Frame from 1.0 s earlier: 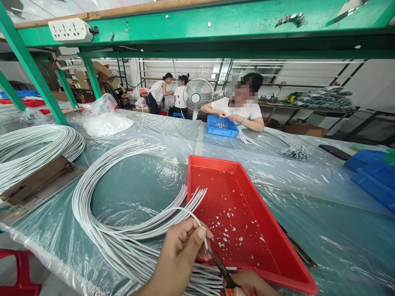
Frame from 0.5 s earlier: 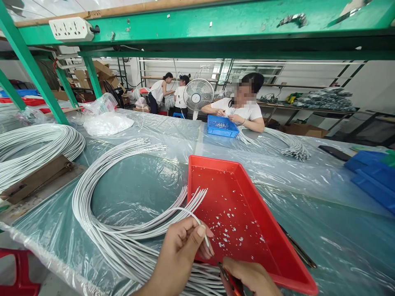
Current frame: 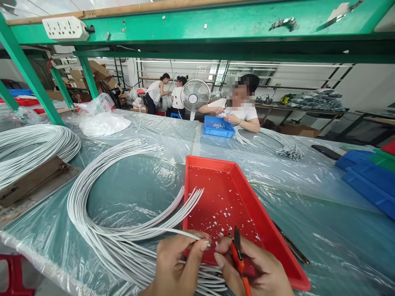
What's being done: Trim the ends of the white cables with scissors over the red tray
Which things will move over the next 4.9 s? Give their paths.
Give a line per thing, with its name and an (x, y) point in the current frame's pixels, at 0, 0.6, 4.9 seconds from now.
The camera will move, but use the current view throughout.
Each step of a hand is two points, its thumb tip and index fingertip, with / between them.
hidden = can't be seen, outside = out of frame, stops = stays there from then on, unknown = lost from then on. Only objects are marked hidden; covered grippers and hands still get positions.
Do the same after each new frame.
orange-handled scissors: (240, 263) (232, 259) hidden
white cable: (184, 234) (183, 241) (184, 209)
left hand: (203, 241)/(212, 241) (204, 246)/(212, 243) (206, 219)/(203, 236)
right hand: (215, 253)/(219, 257) (214, 248)/(215, 250) unknown

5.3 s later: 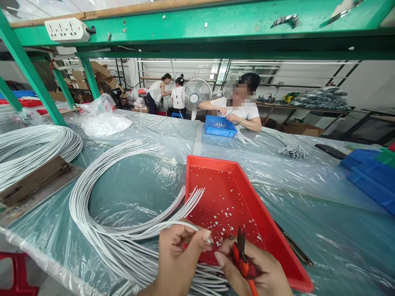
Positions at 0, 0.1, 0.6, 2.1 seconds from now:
orange-handled scissors: (244, 265) (242, 259) (233, 255) (254, 272)
white cable: (186, 224) (187, 227) (186, 234) (197, 227)
left hand: (208, 228)/(207, 242) (209, 232)/(211, 245) (206, 236)/(212, 240) (221, 226)/(225, 247)
right hand: (217, 253)/(224, 265) (216, 247)/(219, 252) (215, 245)/(216, 249) (239, 259)/(223, 246)

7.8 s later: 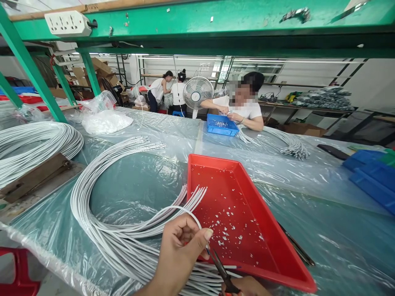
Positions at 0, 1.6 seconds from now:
white cable: (188, 211) (190, 224)
left hand: (211, 228)/(199, 241) (211, 234)/(207, 251)

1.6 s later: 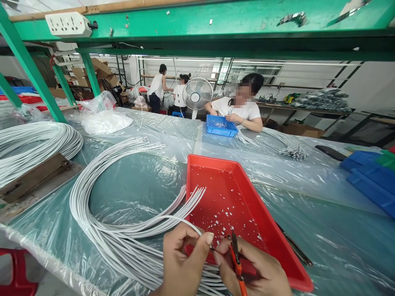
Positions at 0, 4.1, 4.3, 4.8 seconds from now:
orange-handled scissors: hidden (267, 285) (243, 221) (232, 211)
left hand: (209, 234)/(205, 250) (167, 243)/(176, 218) (172, 243)/(180, 218) (207, 232)/(214, 222)

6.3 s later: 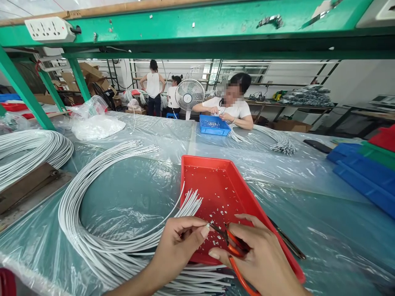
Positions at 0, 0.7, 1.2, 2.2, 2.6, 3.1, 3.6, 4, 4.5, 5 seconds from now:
orange-handled scissors: (235, 244) (236, 247) (235, 247) (234, 246) (231, 236) (225, 244) (229, 241) (231, 239) (208, 246) (206, 243)
white cable: (206, 227) (206, 233) (208, 232) (205, 227) (205, 227) (207, 228) (205, 225) (200, 222) (190, 214) (191, 214)
left hand: (209, 228)/(213, 238) (213, 234)/(206, 255) (206, 237)/(213, 235) (206, 230)/(209, 241) (206, 230)/(209, 240) (205, 235)/(211, 239) (204, 234)/(211, 236) (203, 224)/(206, 235) (196, 218)/(197, 223) (196, 219)/(197, 224)
right hand: (216, 245)/(246, 252) (220, 246)/(251, 255) (215, 246)/(248, 258) (213, 246)/(237, 251) (207, 229)/(206, 231) (217, 229)/(222, 245) (211, 226)/(210, 233) (212, 227)/(213, 234) (206, 240)/(205, 271) (202, 237)/(206, 270)

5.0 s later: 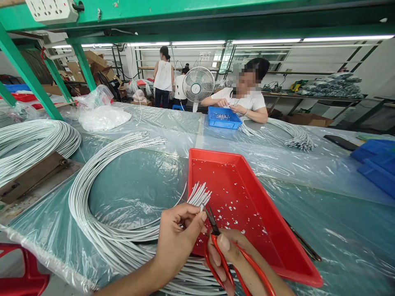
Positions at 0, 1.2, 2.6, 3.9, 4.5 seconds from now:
orange-handled scissors: (218, 240) (236, 221) (234, 209) (238, 220) (237, 206)
white cable: (201, 209) (206, 215) (218, 227) (214, 220) (214, 220)
left hand: (207, 214)/(208, 219) (210, 218)/(215, 222) (216, 224)/(226, 245) (216, 222)/(218, 233) (217, 222)/(217, 231)
right hand: (215, 234)/(217, 267) (211, 220)/(209, 216) (213, 210)/(215, 212) (214, 225)/(217, 221) (233, 204)/(239, 213)

